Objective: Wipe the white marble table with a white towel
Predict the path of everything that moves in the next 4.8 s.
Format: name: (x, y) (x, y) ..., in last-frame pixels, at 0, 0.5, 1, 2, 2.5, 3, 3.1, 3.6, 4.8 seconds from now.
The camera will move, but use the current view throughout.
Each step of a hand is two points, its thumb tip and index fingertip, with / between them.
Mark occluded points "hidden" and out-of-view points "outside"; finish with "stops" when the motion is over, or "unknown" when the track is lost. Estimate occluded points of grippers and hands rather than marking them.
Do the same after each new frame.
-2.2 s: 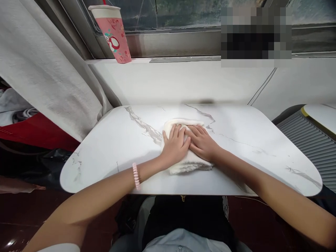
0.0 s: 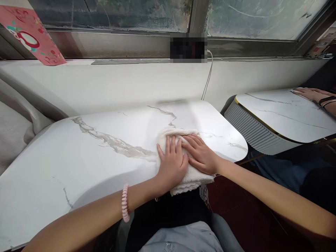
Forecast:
white towel: (183, 160) (180, 137) (176, 112) (199, 140) (207, 151) (191, 125) (189, 120) (188, 108) (226, 140)
left hand: (183, 153)/(181, 138) (183, 131)/(180, 121) (174, 108)/(176, 103) (205, 137)/(199, 125) (212, 146)/(205, 132) (195, 121)/(191, 113) (191, 116)/(189, 109) (189, 103)/(187, 99) (232, 136)/(227, 125)
right hand: (185, 157)/(177, 145) (182, 131)/(175, 124) (176, 109)/(172, 105) (204, 138)/(197, 126) (211, 147)/(203, 136) (195, 121)/(189, 115) (192, 116)/(186, 111) (188, 103)/(184, 101) (232, 137)/(224, 129)

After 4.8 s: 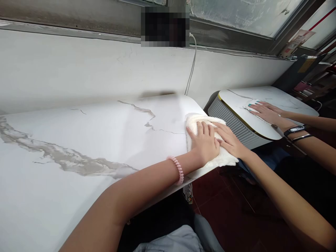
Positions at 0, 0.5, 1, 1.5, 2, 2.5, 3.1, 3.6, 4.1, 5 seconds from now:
white towel: (209, 142) (197, 119) (184, 105) (185, 106) (201, 126) (197, 145) (173, 121) (164, 105) (160, 112) (159, 171)
left hand: (215, 137)/(210, 125) (199, 115)/(196, 107) (185, 99)/(184, 94) (186, 101)/(184, 96) (201, 121)/(198, 112) (200, 139)/(194, 126) (172, 115)/(171, 108) (162, 99)/(163, 94) (160, 106)/(160, 100) (164, 162)/(158, 144)
right hand: (215, 139)/(206, 130) (199, 115)/(194, 111) (186, 100)/(182, 97) (188, 103)/(183, 99) (202, 122)/(195, 115) (200, 140)/(192, 132) (175, 115)/(170, 113) (166, 100)/(162, 98) (161, 107)/(158, 104) (167, 161)/(157, 148)

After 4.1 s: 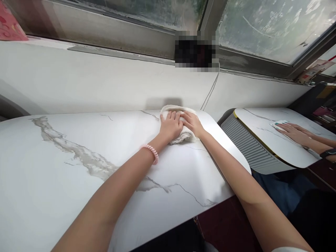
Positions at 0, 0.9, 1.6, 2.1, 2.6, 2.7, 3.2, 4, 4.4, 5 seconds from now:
white towel: (179, 125) (179, 188) (155, 146) (142, 123) (142, 127) (141, 131) (136, 180) (91, 152) (100, 128) (90, 138)
left hand: (180, 120)/(180, 113) (184, 178)/(179, 158) (153, 137)/(156, 128) (138, 114)/(142, 112) (136, 118)/(139, 117) (135, 120)/(138, 121) (131, 159)/(132, 160) (78, 137)/(89, 136) (89, 115)/(97, 115) (79, 125)/(89, 124)
right hand: (181, 120)/(178, 117) (188, 178)/(178, 162) (158, 136)/(153, 126) (144, 115)/(140, 108) (142, 120)/(137, 113) (141, 123)/(136, 117) (139, 157)/(132, 152) (86, 142)/(89, 134) (96, 119)/(97, 115) (88, 130)/(88, 123)

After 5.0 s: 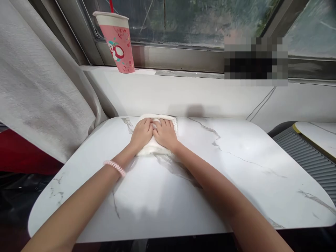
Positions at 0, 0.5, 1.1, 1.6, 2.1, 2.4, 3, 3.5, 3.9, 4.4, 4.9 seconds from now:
white towel: (155, 135) (133, 214) (129, 160) (144, 127) (136, 131) (115, 159) (88, 196) (119, 132) (123, 126) (109, 188) (129, 184)
left hand: (151, 125)/(155, 125) (128, 192)/(132, 175) (126, 146)/(131, 141) (142, 117)/(145, 115) (134, 121)/(137, 120) (111, 146)/(115, 141) (79, 179)/(89, 164) (117, 123)/(120, 121) (120, 118)/(124, 116) (104, 171)/(110, 160) (126, 168)/(129, 157)
right hand: (155, 129)/(154, 124) (130, 204)/(130, 179) (127, 153)/(127, 143) (143, 120)/(143, 116) (134, 125)/(135, 121) (110, 151)/(113, 142) (77, 190)/(84, 168) (113, 128)/(118, 121) (119, 122)/(122, 117) (104, 181)/(107, 164) (127, 178)/(125, 162)

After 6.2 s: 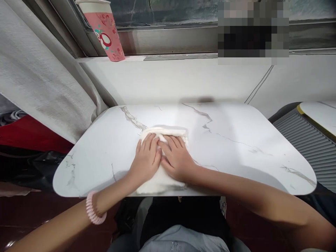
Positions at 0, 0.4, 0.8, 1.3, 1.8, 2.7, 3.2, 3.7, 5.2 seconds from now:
white towel: (162, 160) (180, 150) (183, 118) (187, 116) (212, 150) (221, 123) (221, 112) (230, 125) (253, 128)
left hand: (159, 148)/(161, 138) (178, 139)/(180, 132) (182, 110)/(183, 108) (185, 107)/(185, 105) (209, 140)/(206, 129) (220, 117)/(222, 109) (219, 106)/(221, 99) (231, 119)/(230, 110) (254, 122)/(253, 113)
right hand: (162, 155)/(158, 143) (181, 145)/(176, 135) (184, 113)/(180, 108) (188, 111)/(184, 106) (213, 144)/(205, 135) (221, 116)/(216, 111) (219, 107)/(216, 101) (233, 122)/(227, 112) (255, 123)/(247, 116)

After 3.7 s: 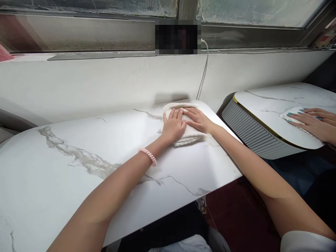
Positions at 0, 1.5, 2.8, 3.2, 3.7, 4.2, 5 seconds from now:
white towel: (184, 125) (204, 124) (211, 129) (214, 156) (180, 142) (168, 117) (168, 149)
left hand: (183, 119)/(182, 110) (202, 119)/(201, 110) (210, 124)/(206, 114) (215, 150)/(211, 134) (183, 136)/(181, 123) (165, 108)/(166, 101) (166, 141)/(164, 128)
right hand: (185, 122)/(179, 112) (203, 119)/(198, 113) (211, 126)/(203, 117) (216, 152)/(206, 138) (182, 137)/(175, 126) (166, 109)/(163, 104) (167, 142)/(160, 132)

